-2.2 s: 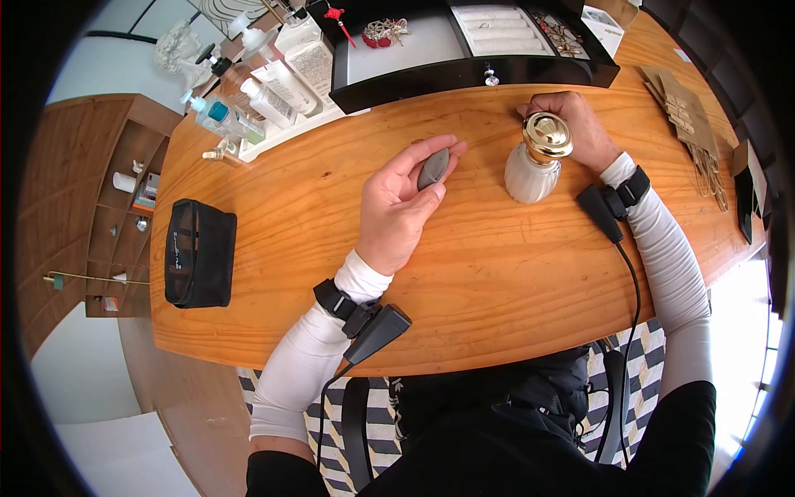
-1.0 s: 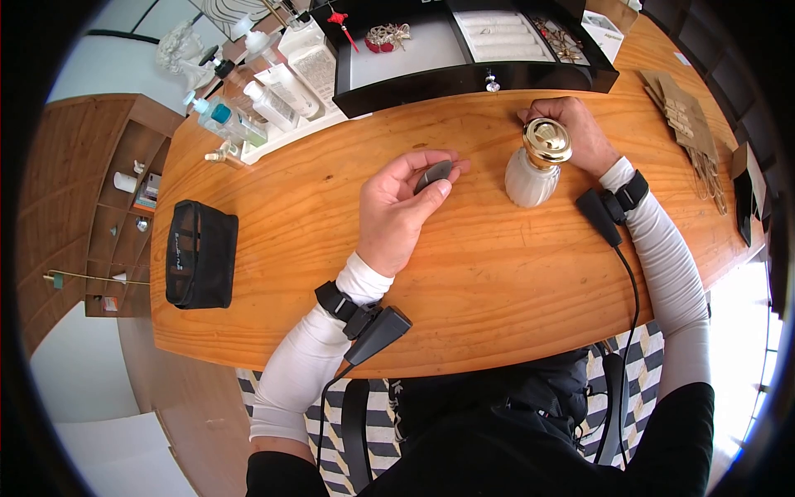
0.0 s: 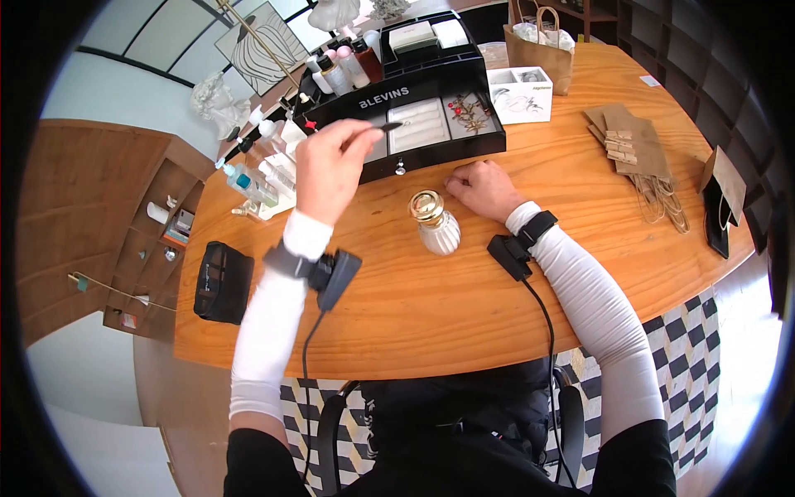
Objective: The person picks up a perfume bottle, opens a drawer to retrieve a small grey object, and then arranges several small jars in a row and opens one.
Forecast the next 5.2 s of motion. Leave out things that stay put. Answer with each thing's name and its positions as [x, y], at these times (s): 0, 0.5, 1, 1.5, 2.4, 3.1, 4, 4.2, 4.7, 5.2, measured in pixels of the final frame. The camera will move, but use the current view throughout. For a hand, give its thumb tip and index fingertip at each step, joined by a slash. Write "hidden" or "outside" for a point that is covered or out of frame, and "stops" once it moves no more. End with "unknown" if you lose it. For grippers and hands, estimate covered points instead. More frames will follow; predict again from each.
small flat grey oval object: [388, 127] [418, 115] [422, 127] [431, 127] [411, 123] hidden hidden hidden hidden hidden
left hand: [368, 133]/[371, 129] [405, 117]/[399, 114] [397, 126]/[400, 128] [417, 124]/[420, 124] [375, 185]/[378, 173] [373, 206]/[374, 201] [365, 206]/[365, 207] stops

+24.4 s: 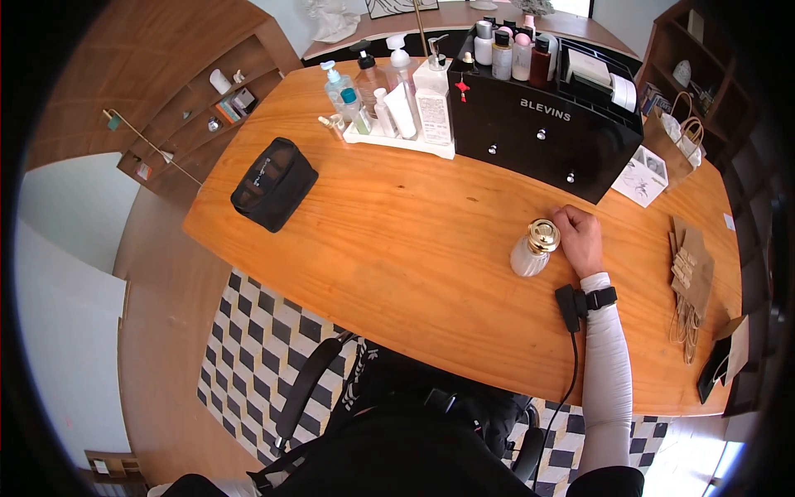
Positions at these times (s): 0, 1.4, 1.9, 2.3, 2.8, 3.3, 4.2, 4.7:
left hand: [334, 430]/[332, 426] [321, 456]/[321, 455] [315, 457]/[316, 456] [310, 454]/[311, 454] [301, 437]/[302, 438] [293, 345]/[297, 355] [390, 44]/[367, 71] [170, 11]/[187, 60]
right hand: [558, 208]/[562, 221] [556, 209]/[559, 224] [556, 207]/[559, 222] [557, 208]/[558, 221] [562, 208]/[561, 222] [597, 213]/[599, 238] unknown

